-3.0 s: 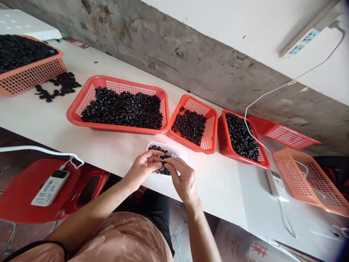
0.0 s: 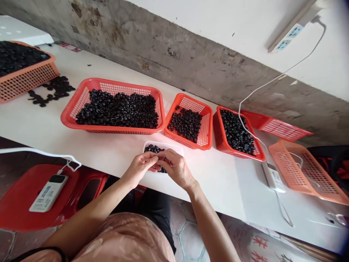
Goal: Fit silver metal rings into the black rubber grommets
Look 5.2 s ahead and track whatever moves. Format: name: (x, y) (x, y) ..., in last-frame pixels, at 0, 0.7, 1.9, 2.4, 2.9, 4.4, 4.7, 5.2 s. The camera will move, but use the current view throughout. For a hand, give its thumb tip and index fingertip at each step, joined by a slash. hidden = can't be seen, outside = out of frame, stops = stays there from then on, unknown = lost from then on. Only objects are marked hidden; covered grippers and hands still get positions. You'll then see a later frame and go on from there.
black rubber grommet: (159, 160) hidden hidden (171, 161) hidden (171, 165) stops
left hand: (160, 157)/(160, 157) (159, 159)/(159, 155) (159, 159)/(159, 161) (167, 160)/(171, 158) (172, 157)/(172, 163) (173, 159)/(169, 170) stops
right hand: (159, 159)/(156, 155) (174, 154)/(171, 155) (173, 152)/(170, 151) (173, 159)/(171, 162) (179, 162)/(174, 157) (176, 165)/(171, 162) (174, 164)/(170, 160) (176, 170)/(170, 164)

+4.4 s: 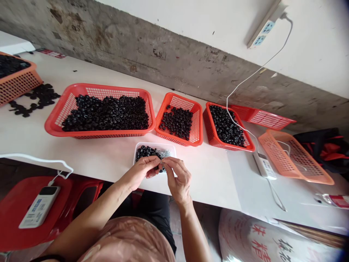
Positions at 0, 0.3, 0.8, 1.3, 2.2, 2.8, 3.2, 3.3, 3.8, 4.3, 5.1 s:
black rubber grommet: (161, 164) (161, 162) (160, 164) (160, 164) (160, 164) (153, 167) (147, 166) (144, 164) (148, 165) (151, 166) (156, 172)
left hand: (163, 158)/(160, 169) (161, 158)/(159, 168) (163, 157)/(160, 169) (162, 159)/(159, 169) (159, 163)/(163, 159) (154, 168)/(154, 163) (147, 166)/(147, 162) (145, 164)/(145, 161) (145, 165)/(145, 164) (151, 164)/(153, 166) (154, 172)/(155, 174)
right hand: (167, 164)/(161, 161) (165, 163)/(161, 159) (168, 169)/(160, 163) (168, 166)/(162, 160) (168, 164)/(164, 162) (155, 179)/(151, 167) (154, 176)/(148, 167) (159, 167)/(154, 160) (159, 152)/(155, 153) (155, 166)/(151, 163) (153, 176)/(154, 171)

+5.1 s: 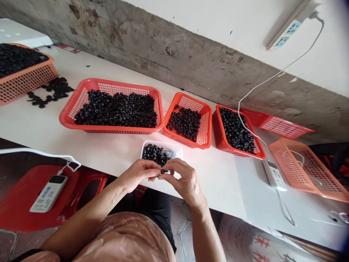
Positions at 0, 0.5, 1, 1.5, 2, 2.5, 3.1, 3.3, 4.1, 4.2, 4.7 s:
left hand: (162, 172)/(162, 173) (161, 168)/(160, 174) (159, 169)/(162, 170) (161, 169)/(162, 159) (163, 167)/(162, 159) (164, 166)/(162, 159) (164, 166)/(166, 169) (163, 166)/(166, 168) (167, 169)/(168, 174) (165, 165)/(166, 176) (169, 174)/(168, 181)
right hand: (161, 175)/(162, 171) (163, 171)/(158, 168) (166, 168)/(162, 167) (164, 169)/(159, 167) (167, 168)/(162, 165) (161, 170)/(163, 161) (159, 168)/(161, 159) (157, 168)/(160, 158) (160, 174)/(160, 166) (162, 173)/(162, 165) (164, 178)/(164, 167)

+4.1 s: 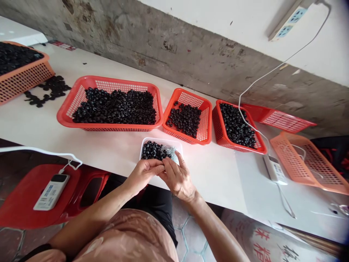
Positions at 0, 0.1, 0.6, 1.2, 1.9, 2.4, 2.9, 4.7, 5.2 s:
black rubber grommet: (164, 166) (164, 167) (168, 171) (176, 172) hidden hidden hidden hidden hidden
left hand: (167, 165)/(168, 170) (164, 162)/(166, 173) (169, 170)/(168, 178) (164, 163)/(168, 169) (149, 157)/(151, 153) (147, 156)/(149, 152) (146, 159)/(149, 154) unknown
right hand: (160, 171)/(160, 162) (162, 170)/(161, 162) (163, 175)/(163, 164) (173, 170)/(173, 163) (164, 153)/(163, 154) (154, 153)/(154, 152) (154, 156)/(155, 157) (161, 218)/(157, 215) (183, 181)/(178, 180)

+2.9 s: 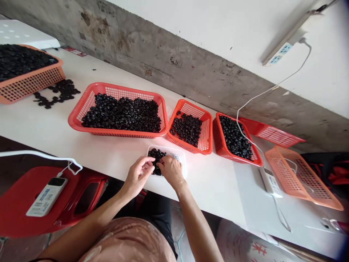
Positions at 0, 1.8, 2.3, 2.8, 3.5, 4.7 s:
right hand: (158, 163)/(159, 164) (164, 228)/(160, 224) (188, 190)/(182, 188) (179, 156)/(175, 157) (172, 160)/(170, 164) (161, 168)/(158, 172)

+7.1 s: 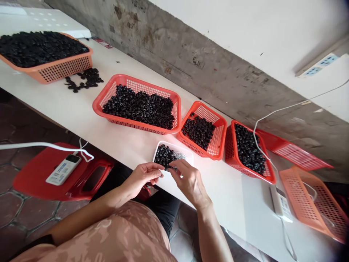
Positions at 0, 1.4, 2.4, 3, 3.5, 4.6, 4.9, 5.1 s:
black rubber grommet: (170, 169) (164, 173) (162, 173) (162, 171) (162, 173) (166, 174) hidden hidden
right hand: (171, 167)/(168, 165) (168, 174)/(163, 171) (167, 175)/(163, 174) (163, 174)/(162, 168) (159, 174)/(161, 167) (165, 175)/(164, 168) (216, 136)/(226, 126) (187, 150)/(184, 150)

